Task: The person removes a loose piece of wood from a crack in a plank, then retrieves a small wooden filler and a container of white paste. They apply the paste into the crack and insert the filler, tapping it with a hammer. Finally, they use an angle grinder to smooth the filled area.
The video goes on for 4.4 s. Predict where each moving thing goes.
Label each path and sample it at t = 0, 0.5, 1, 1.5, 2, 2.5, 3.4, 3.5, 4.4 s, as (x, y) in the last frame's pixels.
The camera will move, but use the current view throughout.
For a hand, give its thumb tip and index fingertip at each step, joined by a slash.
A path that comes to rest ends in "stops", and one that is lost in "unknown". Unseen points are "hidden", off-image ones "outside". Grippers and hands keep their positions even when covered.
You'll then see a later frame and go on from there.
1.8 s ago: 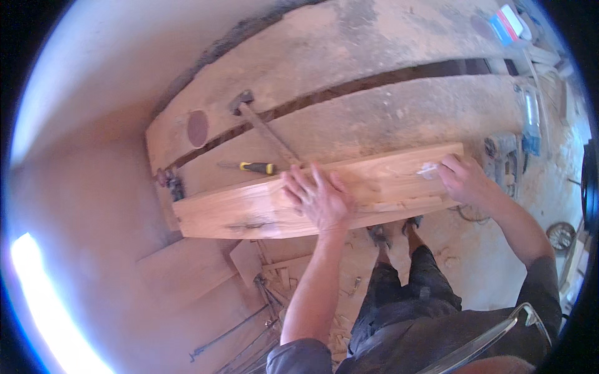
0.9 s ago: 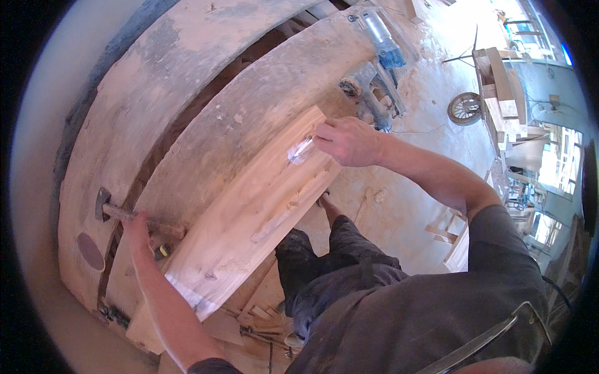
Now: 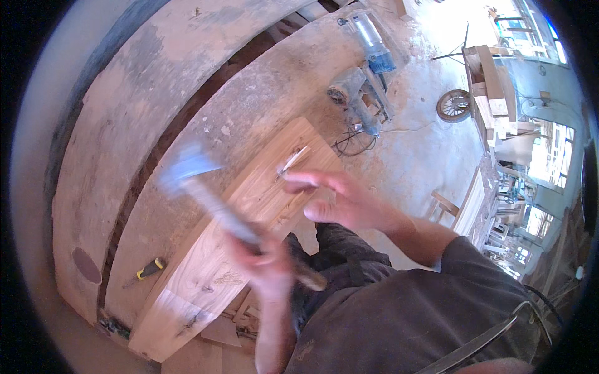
hatchet-style hammer with wooden handle: (227, 218) (363, 175) (346, 171) (339, 173) (335, 175) (332, 177) (332, 179) (332, 181) (347, 176)
left hand: (269, 234)/(252, 221) (291, 179)/(260, 164) (287, 170)/(240, 155) (287, 171)/(236, 158) (285, 175)/(232, 161) (282, 177)/(234, 162) (281, 179)/(234, 160) (281, 178)/(233, 161) (292, 182)/(296, 175)
right hand: (306, 203)/(299, 176) (349, 166)/(343, 168) (331, 168)/(331, 174) (331, 168)/(329, 173) (326, 171)/(326, 176) (324, 177)/(320, 180) (325, 192)/(326, 180) (324, 194)/(325, 182) (329, 192)/(333, 185)

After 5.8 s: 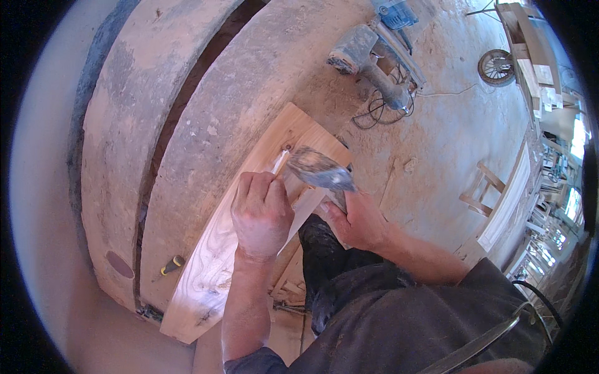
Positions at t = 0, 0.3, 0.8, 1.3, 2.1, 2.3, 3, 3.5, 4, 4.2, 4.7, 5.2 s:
hatchet-style hammer with wooden handle: (336, 194) (329, 190) (355, 191) (342, 192) (328, 192) (341, 197) (350, 204) (327, 188) (328, 191) (331, 196) (301, 205) (290, 217)
long thin wooden stick: (247, 257) (247, 257) (247, 257) (247, 257) (247, 257) hidden hidden hidden hidden hidden (235, 243) (190, 239)
left hand: (278, 183)/(278, 187) (276, 182)/(276, 184) (272, 189)/(236, 177) (269, 188)/(237, 182) (268, 187)/(234, 182) (266, 195)/(229, 183) (263, 183)/(227, 177) (264, 183)/(227, 177) (271, 204)/(238, 189) (281, 237)/(261, 223) (221, 268)/(219, 264) (196, 265)/(184, 257)
right hand: (323, 202)/(329, 177) (323, 202)/(329, 180) (345, 214)/(352, 189) (332, 211)/(338, 188) (324, 211)/(333, 190) (332, 221)/(339, 197) (333, 220)/(342, 198) (329, 212)/(336, 191) (325, 216)/(335, 196) (325, 214)/(335, 197) (316, 227)/(321, 211) (315, 235)/(315, 219)

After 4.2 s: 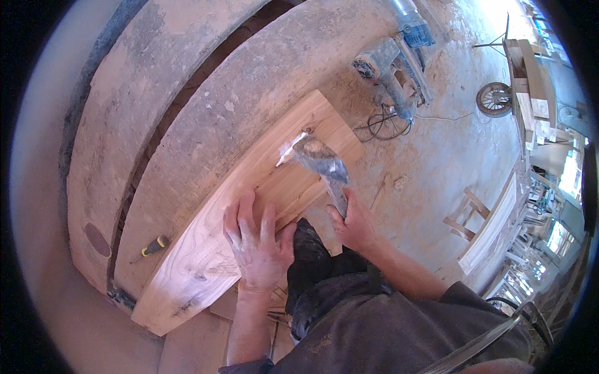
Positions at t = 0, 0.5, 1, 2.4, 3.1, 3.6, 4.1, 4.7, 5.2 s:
hatchet-style hammer with wooden handle: (336, 193) (309, 196) (296, 207) (319, 184) (351, 184) (347, 170) (345, 176) (344, 174) (330, 157)
long thin wooden stick: hidden (233, 228) (186, 217) (193, 161) stops
left hand: (286, 225)/(271, 205) (213, 254)/(213, 248) (188, 245)/(176, 235) (219, 173)/(217, 177) (225, 166)/(224, 174) (291, 200)/(289, 190) (293, 199)/(291, 190) (299, 197)/(293, 179) (287, 189)/(279, 173)
right hand: (329, 209)/(340, 194) (319, 220)/(325, 206) (317, 229)/(319, 213) (334, 207)/(336, 192) (343, 200)/(350, 184) (348, 188)/(353, 173) (342, 192)/(348, 175) (343, 190)/(349, 170) (341, 167)/(347, 153)

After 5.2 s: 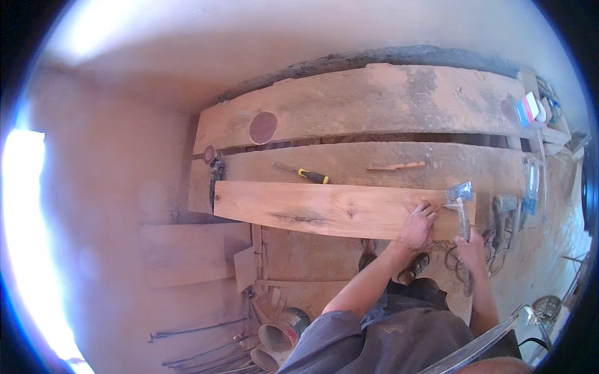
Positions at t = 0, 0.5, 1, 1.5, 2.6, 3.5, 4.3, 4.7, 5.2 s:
hatchet-style hammer with wooden handle: (464, 224) (387, 147) (353, 147) (360, 149) stops
angle grinder with orange disc: (216, 170) (216, 170) (216, 170) (216, 170) (346, 287) (451, 271) (426, 241) (411, 243) (409, 242)
left hand: (431, 224)/(436, 213) (295, 187)/(290, 179) (277, 186)/(269, 177) (272, 190)/(264, 178) (259, 231)/(258, 217) (459, 284)/(462, 301) (458, 260)/(456, 258) stops
right hand: (461, 236)/(467, 234) (394, 163)/(394, 159) (377, 172)/(375, 155) (371, 280)/(371, 268) (349, 297)/(350, 291) (440, 335)/(445, 304) (432, 286)/(438, 266) stops

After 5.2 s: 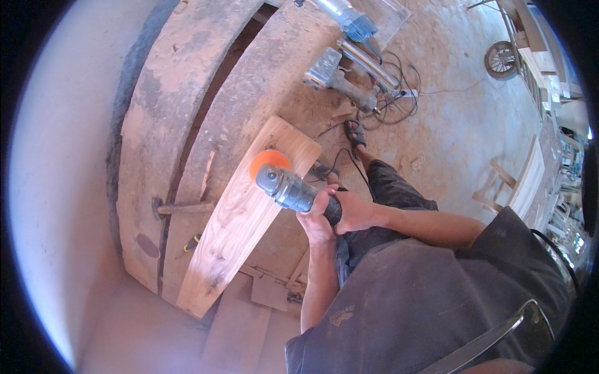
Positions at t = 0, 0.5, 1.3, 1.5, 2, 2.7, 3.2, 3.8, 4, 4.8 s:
angle grinder with orange disc: (294, 193) (286, 202) (285, 198) (290, 193) (282, 201) (294, 189) (290, 199) (299, 188) (307, 177) (297, 192)
left hand: (323, 195)/(325, 192) (319, 199)/(320, 194) (319, 198)/(320, 196) (320, 195)/(322, 193) (315, 199)/(317, 196) (324, 195)/(326, 193) (322, 198)/(325, 195) (328, 192)/(327, 189) (333, 185)/(334, 184) (327, 193)/(327, 192)
right hand: (332, 231)/(322, 206) (329, 235)/(318, 208) (327, 237)/(319, 210) (329, 236)/(317, 208) (326, 237)/(317, 209) (331, 234)/(325, 207) (333, 235)/(323, 207) (337, 229)/(328, 203) (342, 228)/(333, 199) (337, 231)/(326, 205)

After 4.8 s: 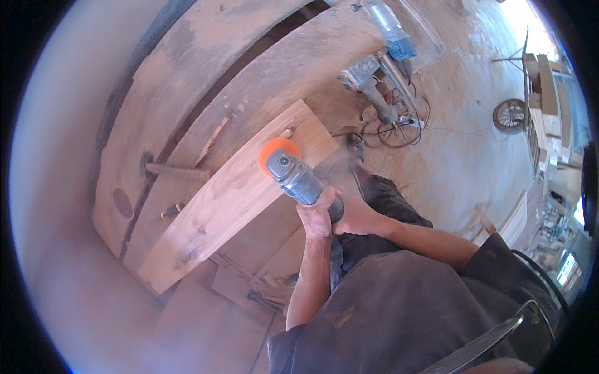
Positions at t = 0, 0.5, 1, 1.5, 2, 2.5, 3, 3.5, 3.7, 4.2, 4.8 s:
long thin wooden stick: (213, 140) (213, 140) (213, 140) (213, 140) (213, 140) (213, 140) (213, 140) (211, 152) (227, 128) (263, 104) (276, 133)
angle grinder with orange disc: (300, 182) (297, 180) (296, 181) (286, 188) (311, 166) (227, 242) (200, 243) (201, 240) (199, 241) stops
left hand: (333, 189)/(333, 188) (328, 188)/(330, 187) (321, 191)/(325, 191) (321, 194)/(324, 193) (344, 180)/(346, 177) (248, 233)/(250, 226) (214, 228)/(214, 228) (214, 228)/(212, 226) (212, 229)/(211, 227) (212, 228)/(214, 228) (207, 228)/(209, 228)
right hand: (332, 230)/(326, 202) (326, 231)/(320, 204) (323, 231)/(319, 207) (321, 235)/(318, 207) (346, 222)/(335, 196) (352, 104)/(346, 96) (261, 82)/(259, 81) (229, 141)/(227, 135) (241, 123)/(243, 119) (288, 97)/(272, 96) (298, 109)/(281, 126)

